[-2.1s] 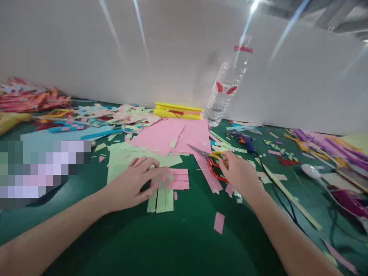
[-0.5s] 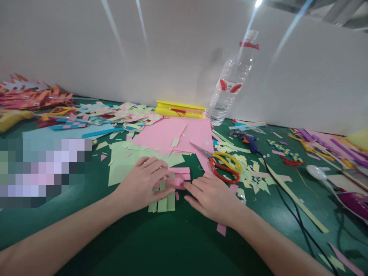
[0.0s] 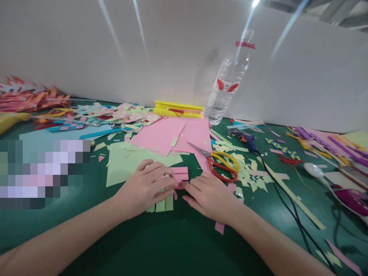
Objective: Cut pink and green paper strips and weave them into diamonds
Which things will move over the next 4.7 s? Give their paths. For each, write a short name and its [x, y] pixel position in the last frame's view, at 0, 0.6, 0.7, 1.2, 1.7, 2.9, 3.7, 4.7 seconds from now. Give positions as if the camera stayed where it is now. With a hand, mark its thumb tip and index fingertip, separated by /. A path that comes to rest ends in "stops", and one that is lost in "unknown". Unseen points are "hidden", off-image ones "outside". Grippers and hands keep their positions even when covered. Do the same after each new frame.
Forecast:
left hand: [173, 187]/[174, 186] [170, 179]/[170, 184] [170, 178]/[170, 183] [170, 180]/[172, 180] [170, 181]/[168, 177] [169, 179]/[167, 178] [167, 179]/[168, 176] [166, 179]/[165, 178]
right hand: [184, 195]/[182, 187] [192, 186]/[192, 185] [199, 178]/[198, 180] [195, 184]/[193, 181] [184, 202]/[180, 186] [195, 171]/[185, 166] [218, 155]/[219, 148] [197, 178]/[197, 171]

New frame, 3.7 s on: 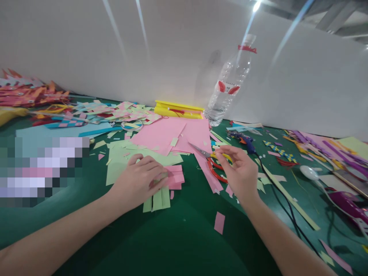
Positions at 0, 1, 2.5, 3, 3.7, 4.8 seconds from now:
blue glue gun: [244, 139] [244, 139] [244, 139] [244, 139] [244, 139] [228, 128]
left hand: [167, 179]/[168, 176] [166, 179]/[165, 177] [165, 179]/[176, 166] [169, 178]/[173, 171] [165, 174]/[167, 163] [159, 170]/[158, 167]
right hand: [218, 155]/[220, 149] [198, 178]/[197, 171] [201, 177]/[192, 181] [212, 162]/[212, 169] [241, 147]/[239, 143] [228, 139]/[238, 130]

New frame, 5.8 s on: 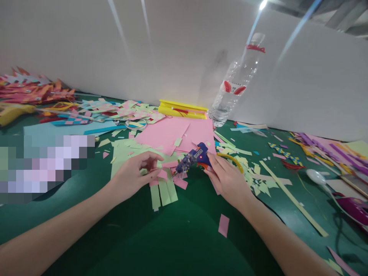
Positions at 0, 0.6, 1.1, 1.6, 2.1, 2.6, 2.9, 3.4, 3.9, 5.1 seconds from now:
red and yellow scissors: [229, 159] [229, 159] [229, 159] [229, 159] [229, 159] [229, 159] [229, 159] [229, 159] [219, 160] [212, 177]
blue glue gun: [197, 156] [198, 155] [198, 154] [201, 155] [209, 151] [246, 136] [249, 133] [240, 132] stops
left hand: [163, 169]/[161, 163] [163, 170]/[161, 163] [160, 169]/[161, 162] [160, 169]/[161, 163] [164, 171]/[163, 163] [160, 168]/[163, 168] [162, 171]/[164, 174] [161, 171]/[164, 175] [156, 168]/[163, 170] [163, 172]/[165, 170]
right hand: [207, 170]/[206, 155] [208, 168]/[206, 154] [210, 168]/[207, 155] [207, 171]/[211, 153] [214, 165]/[218, 148] [241, 147]/[255, 137] [247, 138]/[257, 140] [235, 137]/[248, 135] [221, 161]/[225, 159] [220, 182]/[212, 168]

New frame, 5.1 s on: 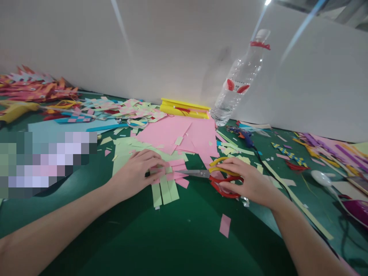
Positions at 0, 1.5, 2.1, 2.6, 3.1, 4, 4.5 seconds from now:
red and yellow scissors: [214, 176] [209, 178] [211, 177] [223, 172] [221, 162] [222, 167] [222, 167]
right hand: [222, 181]/[214, 167] [218, 184]/[206, 173] [222, 185]/[209, 174] [230, 179]/[221, 166] [225, 169]/[225, 159] [196, 175]/[189, 171] [196, 169]/[186, 167]

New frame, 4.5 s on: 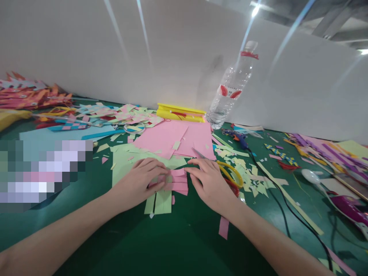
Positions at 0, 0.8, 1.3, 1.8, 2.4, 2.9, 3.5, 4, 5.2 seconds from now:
blue glue gun: [237, 136] [237, 136] [237, 136] [237, 136] [237, 136] [237, 134] [226, 140] [198, 152] [194, 155]
left hand: [165, 180]/[170, 176] [162, 173]/[166, 171] [162, 174]/[166, 173] [160, 172]/[166, 172] [160, 168]/[161, 168] [158, 165]/[158, 167] stops
right hand: [194, 174]/[184, 172] [185, 174]/[171, 172] unknown

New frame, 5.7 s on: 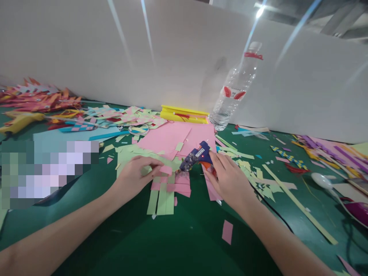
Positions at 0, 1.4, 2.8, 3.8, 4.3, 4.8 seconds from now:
red and yellow scissors: [210, 168] [210, 168] [224, 161] [211, 177] [215, 176] [211, 177]
blue glue gun: [198, 156] [243, 134] stops
left hand: [160, 167]/[161, 169] [160, 169]/[163, 169] [159, 171]/[161, 172] [160, 174]/[162, 177] stops
right hand: [205, 169]/[207, 153] [242, 139]/[252, 139] [224, 167]/[228, 161] [218, 185]/[212, 172] [224, 184]/[218, 172] [219, 185]/[213, 173]

